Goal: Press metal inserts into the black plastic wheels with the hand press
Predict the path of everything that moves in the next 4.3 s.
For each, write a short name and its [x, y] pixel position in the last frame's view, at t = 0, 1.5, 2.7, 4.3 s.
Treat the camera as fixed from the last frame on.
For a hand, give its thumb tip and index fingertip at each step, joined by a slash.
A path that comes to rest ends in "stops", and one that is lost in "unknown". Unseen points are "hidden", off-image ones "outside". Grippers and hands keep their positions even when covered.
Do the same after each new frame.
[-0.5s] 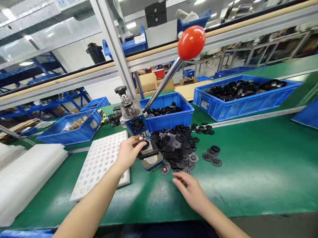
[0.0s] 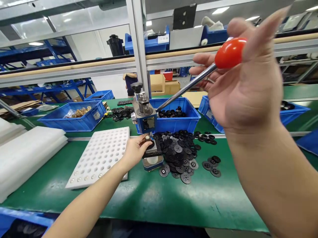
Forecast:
press lever with red knob: [199, 79] hidden [181, 137] [197, 82]
black wheel with metal insert: [149, 142] [151, 141] [150, 139] [148, 181]
left hand: [150, 141]/[151, 139] [152, 140]/[152, 138] [154, 140]/[151, 141] [143, 177]/[147, 179]

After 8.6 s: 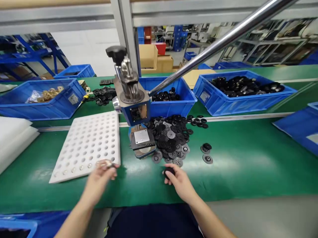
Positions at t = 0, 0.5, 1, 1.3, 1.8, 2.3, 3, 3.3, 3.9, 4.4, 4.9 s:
metal insert: [120, 170] [153, 172] [151, 173] [150, 172] [151, 170] [146, 167] [145, 167] [144, 169] [149, 173] [149, 176] [149, 176]
large black plastic disc: [169, 173] [157, 170] [153, 169] [152, 169] [150, 170] [146, 168] [145, 168] [144, 170] [149, 173] [148, 176] [148, 177]
small black plastic wheel: hidden hidden hidden hidden hidden [189, 128] [162, 175] [160, 178] [163, 170] [150, 176] [149, 176]
right hand: [170, 169]/[169, 163] [160, 174]/[155, 166] [157, 181]/[153, 167] [152, 189]/[154, 166] [158, 180]/[158, 161] [188, 132]/[187, 127] [167, 172]/[164, 168] [159, 178]/[160, 171] [157, 174]/[160, 167] [146, 180]/[148, 170] [145, 179]/[147, 170]

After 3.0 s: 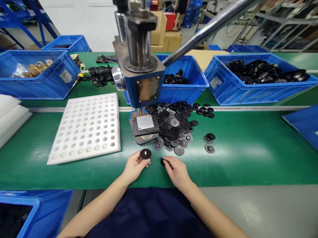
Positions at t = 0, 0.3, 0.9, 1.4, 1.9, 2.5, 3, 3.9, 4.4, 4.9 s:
press lever with red knob: [209, 29] [209, 29] [209, 29] [209, 29] [209, 29] [209, 29] [209, 29] hidden hidden [207, 126]
metal insert: [146, 153] [145, 156] [150, 159] [150, 163] [149, 163] [149, 159] [131, 116] [142, 111] [144, 110] [144, 113]
large black plastic disc: [146, 154] [145, 156] [149, 159] [149, 162] [148, 163] [150, 159] [140, 121] [144, 118] [145, 116] [144, 119]
small black plastic wheel: [162, 161] [161, 164] [164, 157] [150, 162] [149, 162] [151, 157] hidden hidden hidden hidden
left hand: [150, 158]/[149, 158] [149, 159]/[149, 159] [151, 161]/[151, 160] [150, 163]/[151, 160] [147, 164]/[151, 161] [148, 163]/[146, 158] [141, 120]/[134, 116] [148, 117]/[148, 114] stops
right hand: [167, 159]/[164, 155] [159, 164]/[160, 157] [157, 161]/[161, 154] [146, 166]/[149, 156] [146, 165]/[148, 157] [154, 160]/[154, 149] [168, 161]/[161, 158] unknown

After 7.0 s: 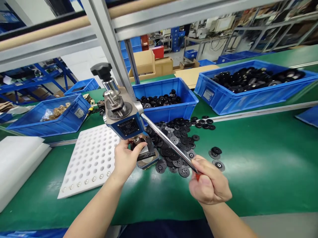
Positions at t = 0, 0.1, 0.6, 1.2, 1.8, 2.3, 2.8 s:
press lever with red knob: [171, 145] [169, 145] [172, 56] stops
metal insert: [137, 140] [136, 141] [130, 171] [143, 188] [145, 192] [145, 192] hidden
large black plastic disc: [138, 145] [137, 146] [130, 171] [142, 189] [147, 192] [150, 194] [173, 189]
small black plastic wheel: hidden hidden [130, 171] [143, 188] [149, 192] [153, 195] [173, 188]
left hand: [143, 142]/[138, 139] [143, 141]/[138, 140] [124, 168]/[128, 166] [138, 187]/[143, 182] [142, 192]/[143, 183] [145, 194]/[145, 186] [155, 198]/[154, 184]
right hand: [201, 175]/[194, 163] [202, 174]/[194, 163] [217, 175]/[209, 151] [151, 191]/[145, 187] [154, 192]/[152, 190] [155, 195]/[155, 192] [166, 195]/[168, 186]

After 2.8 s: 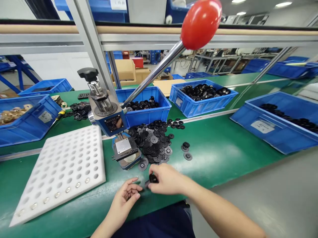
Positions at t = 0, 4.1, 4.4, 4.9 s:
metal insert: [21, 213] hidden [143, 187] [139, 184]
large black plastic disc: hidden [148, 177] [146, 181] [141, 182]
right hand: [148, 185]/[149, 177] [148, 177]/[144, 175] [146, 181]/[141, 179] [144, 187]/[138, 178]

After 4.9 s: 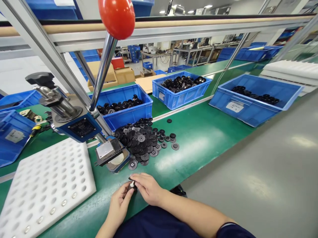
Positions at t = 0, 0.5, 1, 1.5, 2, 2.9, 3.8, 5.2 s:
metal insert: [132, 184] [129, 181] [125, 182] [126, 183] [126, 184] [130, 190] [130, 186] [99, 142]
large black plastic disc: [133, 181] [129, 182] [125, 183] [126, 183] [126, 185] [129, 191] [130, 186] [103, 148]
small black plastic wheel: hidden hidden [162, 141] [147, 174] [147, 177] [130, 189] [130, 184] hidden
left hand: [133, 189]/[134, 185] [132, 188]/[132, 183] [129, 186]/[128, 182] [129, 186]/[131, 189] [130, 188]/[130, 189] [131, 190]/[134, 185] [131, 191]/[130, 187] [105, 144]/[106, 142]
right hand: [136, 185]/[129, 179] [132, 205]/[127, 182] [161, 141]/[159, 139] [148, 173]/[146, 167] [144, 183]/[145, 172] [126, 195]/[128, 185] [128, 191]/[128, 176] unknown

